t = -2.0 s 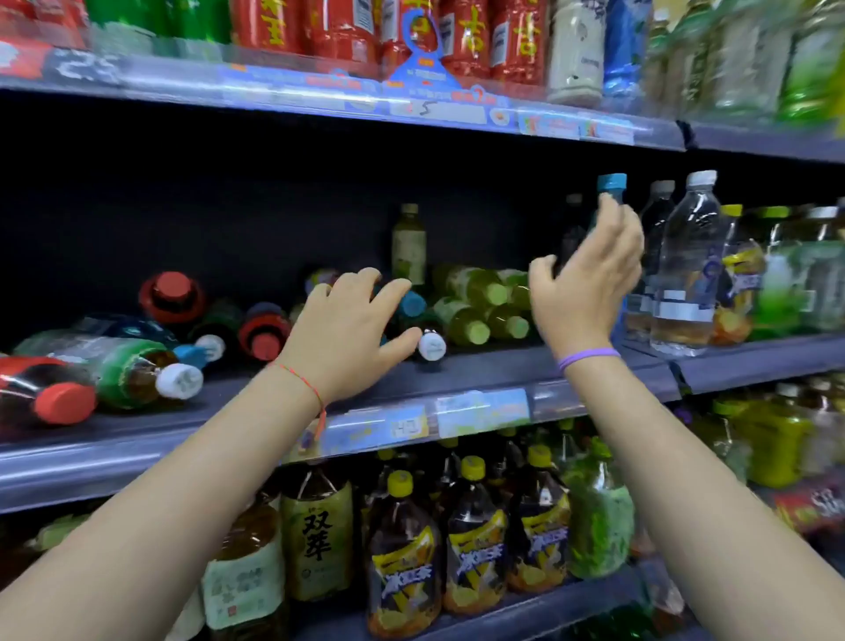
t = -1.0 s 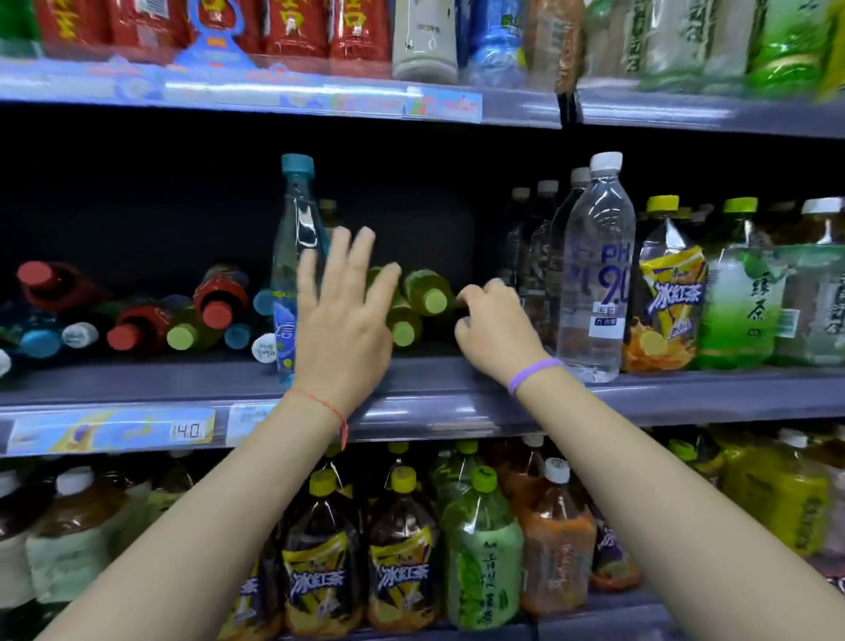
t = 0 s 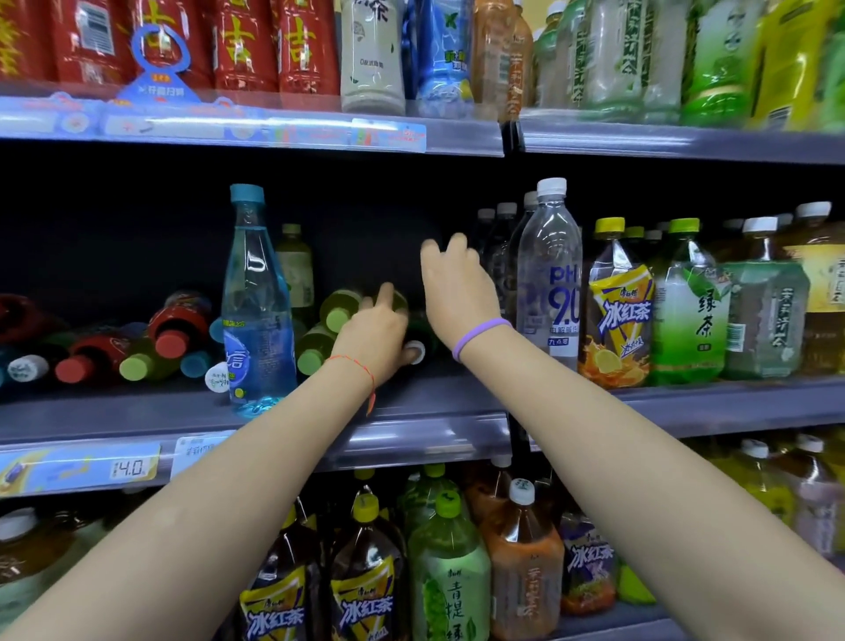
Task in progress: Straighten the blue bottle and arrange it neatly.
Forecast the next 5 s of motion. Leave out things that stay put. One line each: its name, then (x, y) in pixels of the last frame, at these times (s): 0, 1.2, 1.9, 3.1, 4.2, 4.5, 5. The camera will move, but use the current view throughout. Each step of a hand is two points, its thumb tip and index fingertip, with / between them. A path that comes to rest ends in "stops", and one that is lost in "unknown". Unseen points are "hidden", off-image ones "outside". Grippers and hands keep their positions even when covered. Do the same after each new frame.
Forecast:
green tea bottle with white cap: hidden hidden (428, 308) (492, 304) (483, 292) stops
yellow-green fruit tea bottle: (393, 307) (401, 329) (389, 302) (420, 291) stops
yellow-green fruit tea bottle: hidden hidden hidden hidden (376, 345) (377, 352) (392, 307)
yellow-green fruit tea bottle: (342, 311) (342, 311) (342, 311) (342, 311) (364, 318) stops
left hand: (413, 347)/(392, 318) (401, 346)/(391, 312) (390, 293)/(358, 285) (434, 279)/(400, 271) (362, 302)/(363, 302) (360, 290)/(360, 300) (340, 297)/(352, 308)
right hand: (450, 272)/(435, 239) (426, 360)/(433, 321) (424, 297)/(440, 290) (442, 273)/(454, 227) (364, 365)/(362, 365) (368, 374)/(358, 353) (378, 270)/(394, 254)

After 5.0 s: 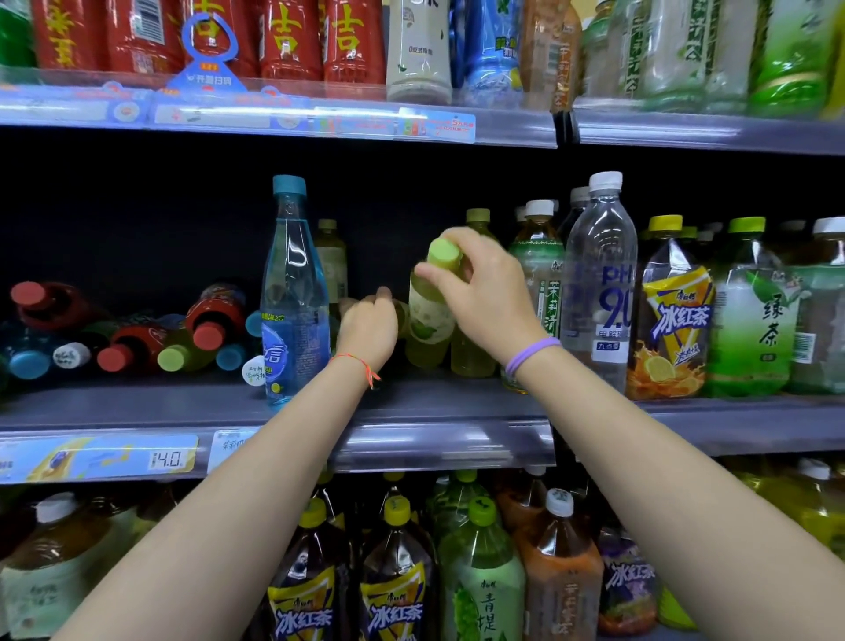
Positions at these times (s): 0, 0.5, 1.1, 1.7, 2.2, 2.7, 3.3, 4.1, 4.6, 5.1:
yellow-green fruit tea bottle: (433, 304) (440, 295) (470, 299) stops
yellow-green fruit tea bottle: (393, 317) (394, 312) (408, 314) (403, 284) (407, 289) (413, 289) (414, 293) (414, 293) (414, 293) hidden
yellow-green fruit tea bottle: hidden hidden hidden hidden hidden hidden hidden (338, 349) (346, 269) (394, 291)
left hand: (375, 294)/(386, 305) (377, 315)/(396, 307) (393, 309)/(393, 293) (407, 246)/(394, 233) (412, 308)/(387, 281) (430, 300)/(409, 290) (383, 310)/(393, 303) (285, 295)/(263, 246) (373, 337)/(353, 286) (396, 341)/(385, 338)
right hand: (419, 265)/(436, 249) (419, 218)/(447, 188) (443, 276)/(456, 212) (409, 309)/(422, 239) (393, 275)/(425, 207) (437, 283)/(441, 247) (417, 287)/(416, 285) (346, 356)/(338, 330) (354, 202)/(380, 211) (384, 288)/(399, 225)

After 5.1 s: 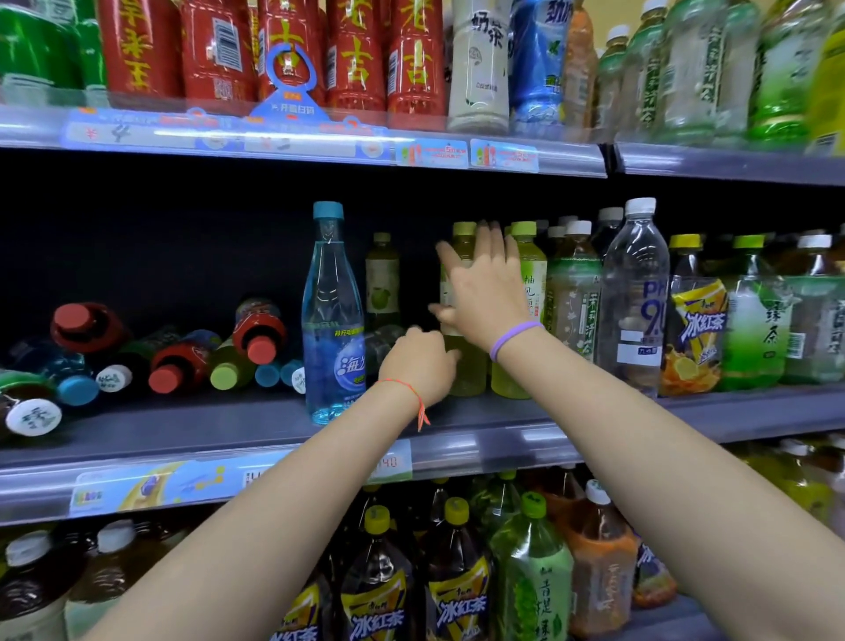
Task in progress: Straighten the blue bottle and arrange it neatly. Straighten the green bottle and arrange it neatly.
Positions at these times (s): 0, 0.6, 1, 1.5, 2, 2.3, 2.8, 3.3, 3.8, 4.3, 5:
blue soda bottle: (333, 317) (328, 317) (325, 317) (324, 316) (325, 316) (324, 315) (325, 313) (383, 315) (440, 313) (443, 306) (443, 306)
green tea bottle with white cap: hidden hidden hidden (373, 324) (407, 305) (407, 301) (425, 294) (419, 289) stops
blue soda bottle: hidden hidden hidden hidden (319, 369) (319, 369) (319, 369) (319, 369) (319, 369) (324, 341) (364, 308)
blue soda bottle: hidden hidden hidden hidden hidden hidden hidden hidden (328, 352) (305, 339) (320, 322)
red iced tea bottle: (259, 330) (259, 330) (259, 330) (259, 330) (259, 330) (259, 330) (259, 330) (259, 330) (270, 341) (265, 338) (288, 359)
left hand: (451, 352)/(434, 349) (349, 319)/(311, 288) (343, 322)/(312, 287) (344, 320)/(306, 286) (342, 318)/(302, 285) (341, 319)/(302, 286) (346, 318)/(303, 285) (378, 320)/(373, 312) (334, 379)/(333, 368) (335, 371)/(344, 345) (334, 306)/(316, 290)
right hand: (436, 302)/(448, 242) (378, 366)/(350, 326) (371, 369)/(351, 330) (362, 348)/(367, 317) (380, 297)/(434, 256) (374, 312)/(359, 267) (399, 362)/(391, 343) (348, 283)/(396, 237) (390, 303)/(383, 280) (364, 356)/(345, 331) (385, 252)/(369, 216)

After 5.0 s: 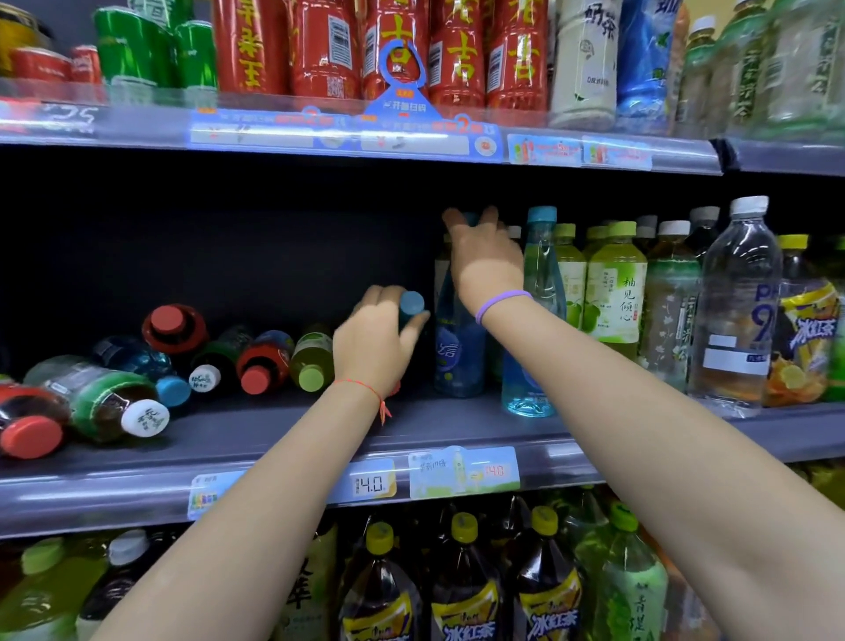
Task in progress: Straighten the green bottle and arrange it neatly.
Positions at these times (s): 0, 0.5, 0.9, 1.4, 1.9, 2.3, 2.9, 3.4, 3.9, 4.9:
blue soda bottle: (461, 311) (461, 310) (462, 303) (464, 298) (449, 278) stops
blue soda bottle: (407, 324) (415, 323) (411, 321) (421, 322) (431, 318) (456, 308) (473, 295) (470, 303) stops
red iced tea bottle: (375, 362) (393, 377) (393, 377) (400, 374) (408, 370) (414, 367) (414, 373) (394, 369) (403, 311) (416, 302)
yellow-green fruit tea bottle: (313, 361) (313, 361) (313, 361) (313, 361) (313, 361) (313, 361) (313, 361) (341, 354) (338, 355) (355, 355)
left hand: (422, 308)/(401, 291) (414, 285)/(388, 271) (401, 281)/(375, 267) (426, 273)/(395, 266) (438, 247)/(415, 245) (428, 362)/(415, 345) (420, 352)/(406, 355) (364, 368)/(372, 366) (360, 368)/(359, 352) (364, 364)/(361, 336)
right hand: (469, 253)/(451, 216) (449, 338)/(439, 275) (466, 327)/(462, 301) (463, 317)/(465, 300) (411, 322)/(428, 285) (432, 279)/(481, 229) (432, 326)/(426, 314) (416, 372)/(378, 345) (383, 280)/(414, 270) (385, 322)/(379, 319)

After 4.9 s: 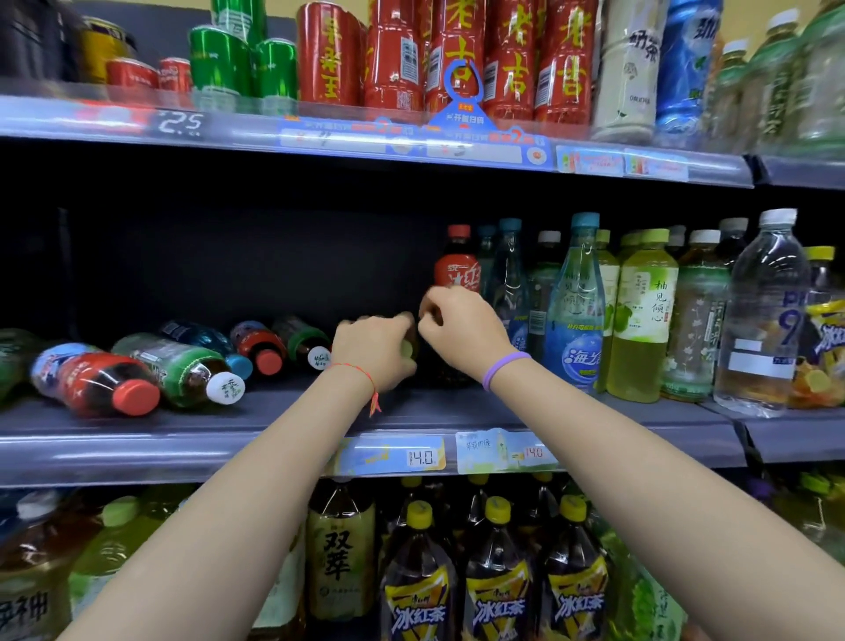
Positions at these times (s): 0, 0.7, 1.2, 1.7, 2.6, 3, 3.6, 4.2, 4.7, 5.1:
yellow-green fruit tea bottle: (403, 344) (392, 304) (397, 304) (407, 275) stops
red iced tea bottle: hidden (347, 355) (354, 353) (359, 328) (393, 308) (409, 301) stops
green tea bottle with white cap: (304, 342) (304, 342) (304, 342) (303, 340) (301, 336) (328, 329) (313, 306) (331, 297) stops
red iced tea bottle: (257, 346) (257, 346) (257, 346) (257, 346) (257, 346) (257, 346) (257, 346) (257, 346) (263, 345) (250, 329)
green tea bottle with white cap: (177, 369) (177, 369) (177, 369) (177, 369) (177, 369) (177, 369) (177, 369) (207, 365) (209, 362) (231, 377)
left hand: (409, 353)/(406, 327) (353, 344)/(361, 340) (359, 372)/(370, 356) (363, 326)/(370, 302) (326, 370)/(328, 352) (339, 336)/(344, 317) (307, 325)/(269, 306) (269, 398)/(264, 374) (253, 383)/(244, 370) (247, 340)/(260, 313)
right hand: (431, 314)/(425, 312) (367, 297)/(415, 276) (410, 329)/(420, 287) (339, 359)/(360, 314) (371, 304)/(411, 301) (388, 306)/(378, 284) (290, 330)/(327, 308) (315, 324)/(323, 281) (290, 376)/(295, 349) (276, 351)/(266, 316)

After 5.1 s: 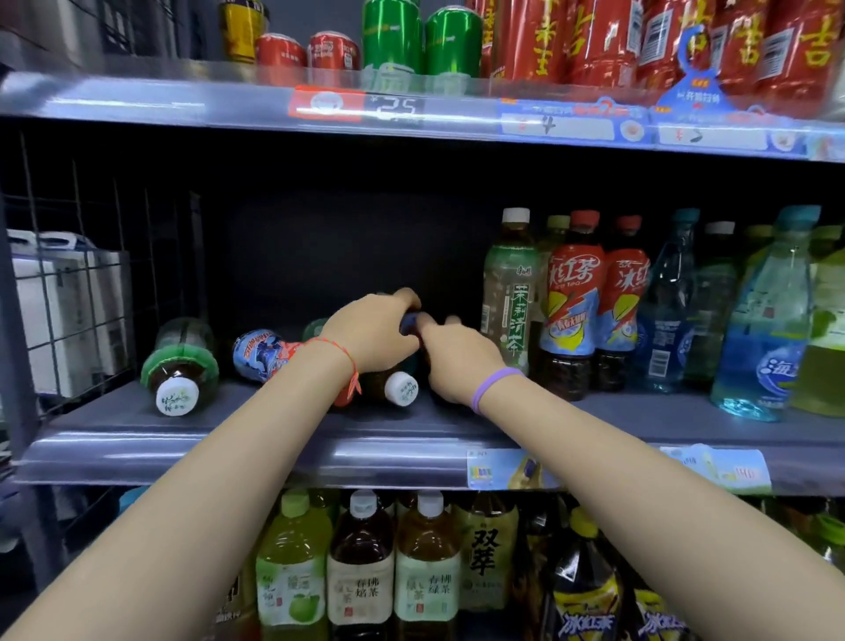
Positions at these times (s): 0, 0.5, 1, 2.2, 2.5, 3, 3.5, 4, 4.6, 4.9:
red iced tea bottle: (420, 328) (446, 299) (447, 291) (457, 286) stops
blue soda bottle: (348, 329) (348, 329) (355, 317) (410, 300) (410, 299) (398, 293) stops
green tea bottle with white cap: (370, 363) (370, 363) (370, 363) (370, 363) (370, 363) (353, 368) (350, 295) (333, 293) (280, 286) (280, 286)
red iced tea bottle: (284, 362) (284, 362) (284, 362) (284, 362) (284, 362) (284, 362) (284, 362) (284, 362) (287, 362) (292, 294)
left hand: (410, 338)/(414, 309) (467, 314)/(450, 298) (424, 353)/(415, 338) (396, 334)/(384, 266) (390, 325)/(383, 266) (328, 315)/(337, 300) (358, 339)/(341, 292) (349, 322)/(332, 317) (256, 326)/(284, 314) (294, 342)/(276, 292)
right hand: (437, 349)/(420, 312) (442, 210)/(452, 189) (441, 296)/(440, 233) (390, 199)/(426, 188) (390, 273)/(430, 211) (340, 378)/(357, 344) (339, 241)/(370, 244) (343, 299)/(336, 296) (276, 378)/(305, 342) (276, 250)/(306, 244)

